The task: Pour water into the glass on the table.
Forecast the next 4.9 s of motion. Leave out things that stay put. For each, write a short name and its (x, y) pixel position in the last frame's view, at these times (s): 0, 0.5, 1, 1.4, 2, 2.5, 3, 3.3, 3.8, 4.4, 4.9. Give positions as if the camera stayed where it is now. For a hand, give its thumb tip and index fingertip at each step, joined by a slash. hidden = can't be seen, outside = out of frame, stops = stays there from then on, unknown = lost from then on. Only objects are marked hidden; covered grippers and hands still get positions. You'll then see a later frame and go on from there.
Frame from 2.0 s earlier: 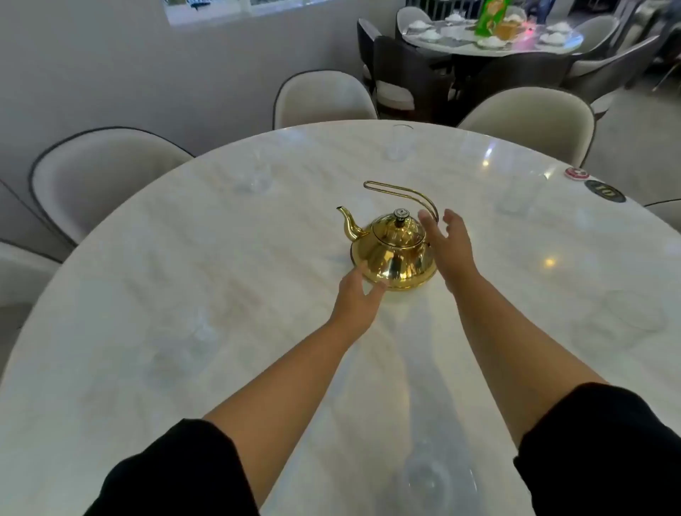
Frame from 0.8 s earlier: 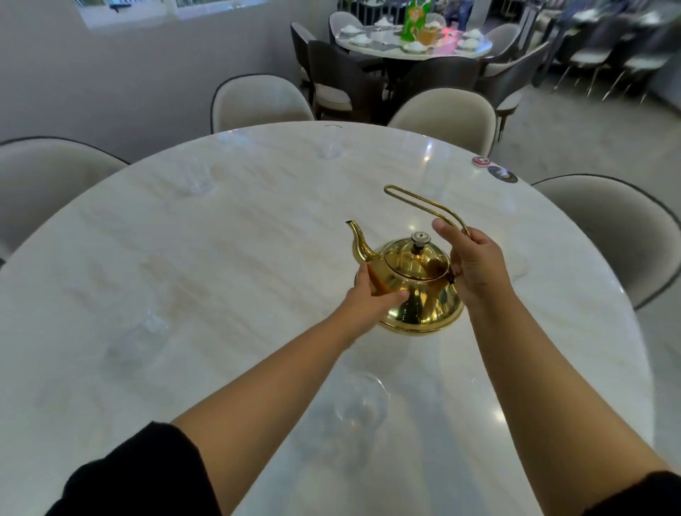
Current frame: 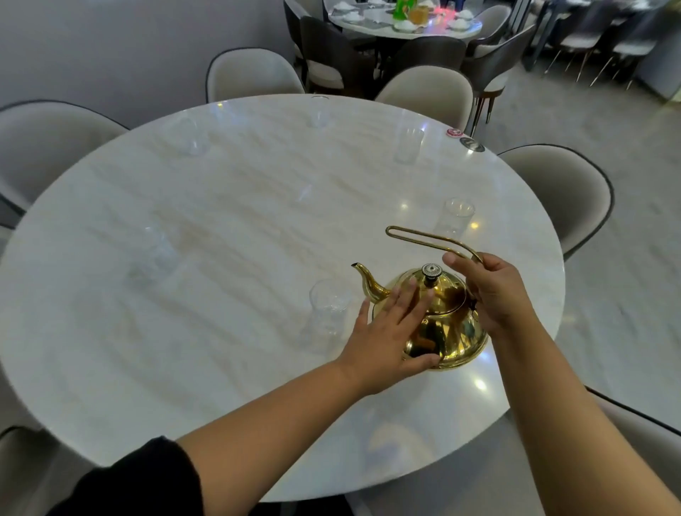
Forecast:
golden kettle: (432, 313) (421, 327) (418, 330) (421, 331) (422, 331) (421, 330) (420, 330) (419, 330) (420, 332) (411, 379) outside
left hand: (438, 351)/(431, 287) (422, 374)/(415, 303) (419, 374)/(409, 303) (417, 371)/(408, 304) (420, 371)/(410, 304) (419, 369)/(408, 303) (418, 369)/(407, 303) (418, 367)/(407, 302) (420, 369)/(412, 304) (417, 407)/(412, 343) outside/(282, 503)
right hand: (439, 259)/(470, 269) (401, 270)/(447, 281) (387, 265)/(432, 280) (383, 264)/(424, 282) (378, 262)/(414, 278) (375, 262)/(411, 277) (374, 262)/(411, 277) (375, 261)/(411, 277) (394, 266)/(441, 282) (420, 314)/(437, 316) (270, 490)/(325, 507)

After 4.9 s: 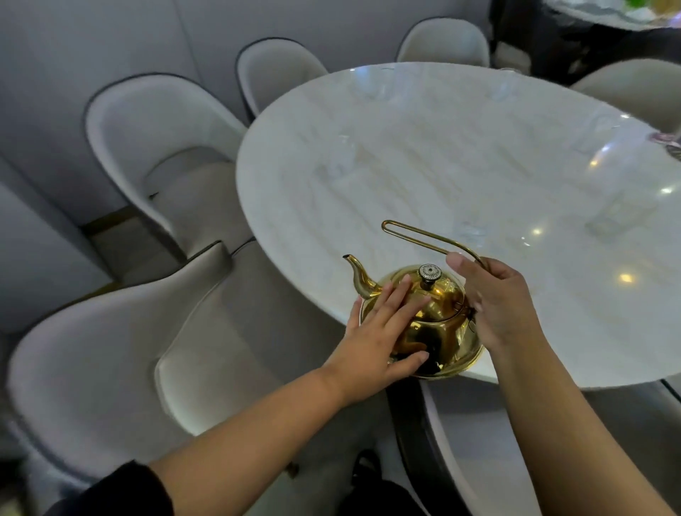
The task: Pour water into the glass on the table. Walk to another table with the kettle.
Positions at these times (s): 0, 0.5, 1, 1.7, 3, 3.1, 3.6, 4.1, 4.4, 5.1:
golden kettle: (424, 318) (302, 475) outside outside outside outside (82, 139) (166, 122) (211, 128) (281, 127)
left hand: (429, 348)/(430, 290) (315, 504)/(305, 418) outside outside outside outside (82, 153)/(102, 130) (163, 136)/(185, 119) (204, 138)/(234, 127) (276, 145)/(306, 126)
right hand: (447, 253)/(477, 279) (305, 370)/(339, 453) outside outside outside outside/(8, 145) (77, 99)/(111, 127) (180, 95)/(179, 111) (237, 105)/(221, 110) (300, 83)/(298, 107)

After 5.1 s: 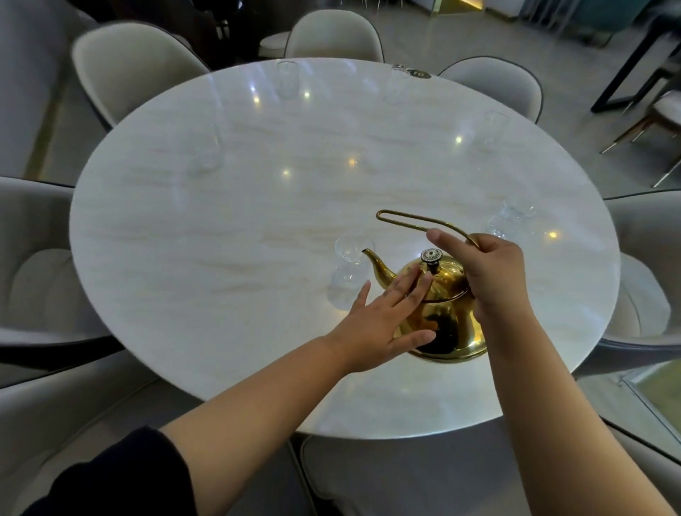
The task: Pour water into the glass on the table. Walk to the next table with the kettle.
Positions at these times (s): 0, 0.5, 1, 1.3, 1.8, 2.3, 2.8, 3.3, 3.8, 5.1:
golden kettle: (439, 304) (440, 289) (440, 285) (442, 284) (446, 282) (447, 280) (447, 278) (446, 278) (439, 294) outside
left hand: (433, 330)/(432, 271) (434, 310)/(426, 256) (431, 305)/(424, 253) (432, 303)/(424, 252) (433, 297)/(425, 248) (433, 296)/(424, 247) (433, 293)/(425, 247) (432, 293)/(425, 246) (440, 313)/(433, 261) outside
right hand: (426, 233)/(472, 261) (409, 214)/(454, 240) (404, 211)/(449, 233) (402, 210)/(452, 232) (401, 206)/(452, 226) (398, 206)/(447, 226) (397, 204)/(448, 225) (399, 203)/(447, 224) (433, 223)/(476, 249) outside

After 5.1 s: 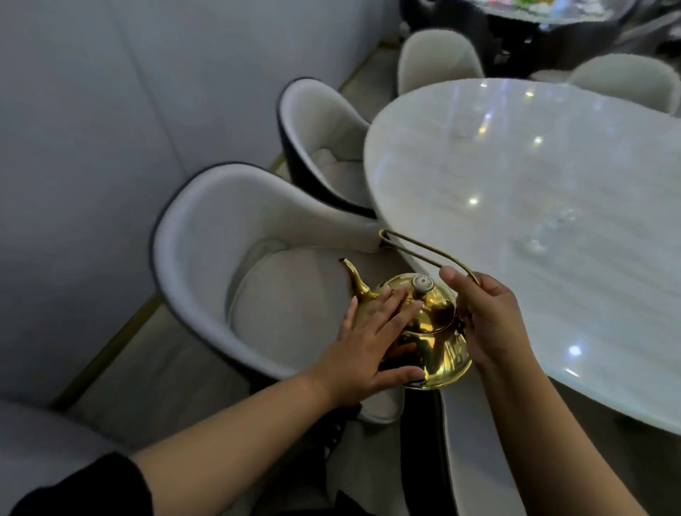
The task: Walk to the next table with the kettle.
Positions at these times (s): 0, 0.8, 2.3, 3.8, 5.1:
golden kettle: (415, 330) (40, 412) (106, 134) (236, 42) (376, 21)
left hand: (427, 366)/(421, 296) (60, 434)/(51, 348) (103, 136)/(109, 116) (235, 49)/(249, 38) (370, 27)/(388, 21)
right hand: (442, 273)/(464, 294) outside/(54, 322) (94, 88)/(134, 126) (243, 16)/(256, 38) (392, 12)/(386, 8)

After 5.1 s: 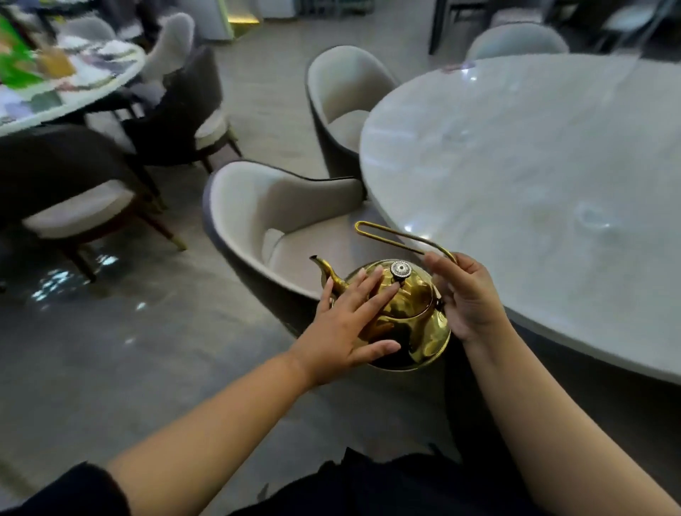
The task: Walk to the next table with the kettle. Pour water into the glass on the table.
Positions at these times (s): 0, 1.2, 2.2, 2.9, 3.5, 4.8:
golden kettle: (394, 313) (669, 211) outside outside stops
left hand: (399, 340)/(401, 280) (643, 243)/outside (646, 217)/outside (661, 187)/outside (662, 184)/outside (662, 193)/outside
right hand: (419, 258)/(435, 269) outside outside outside outside outside

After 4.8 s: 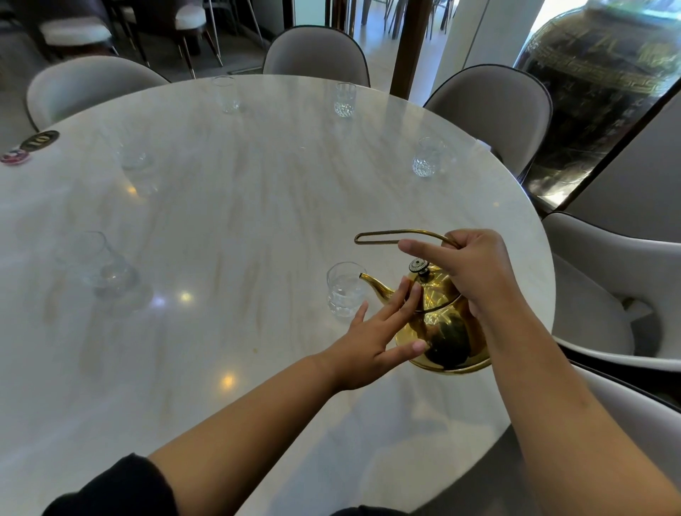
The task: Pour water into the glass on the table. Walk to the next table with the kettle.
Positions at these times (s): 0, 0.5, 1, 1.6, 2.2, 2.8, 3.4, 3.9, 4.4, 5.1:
golden kettle: (444, 315) (439, 333) (494, 473) outside hidden hidden hidden hidden hidden outside
left hand: (428, 340)/(420, 282) (441, 363)/(434, 298) (505, 497)/(472, 398) outside unknown
right hand: (401, 241)/(447, 262) (451, 273)/(469, 288) (540, 412)/(549, 422) outside unknown

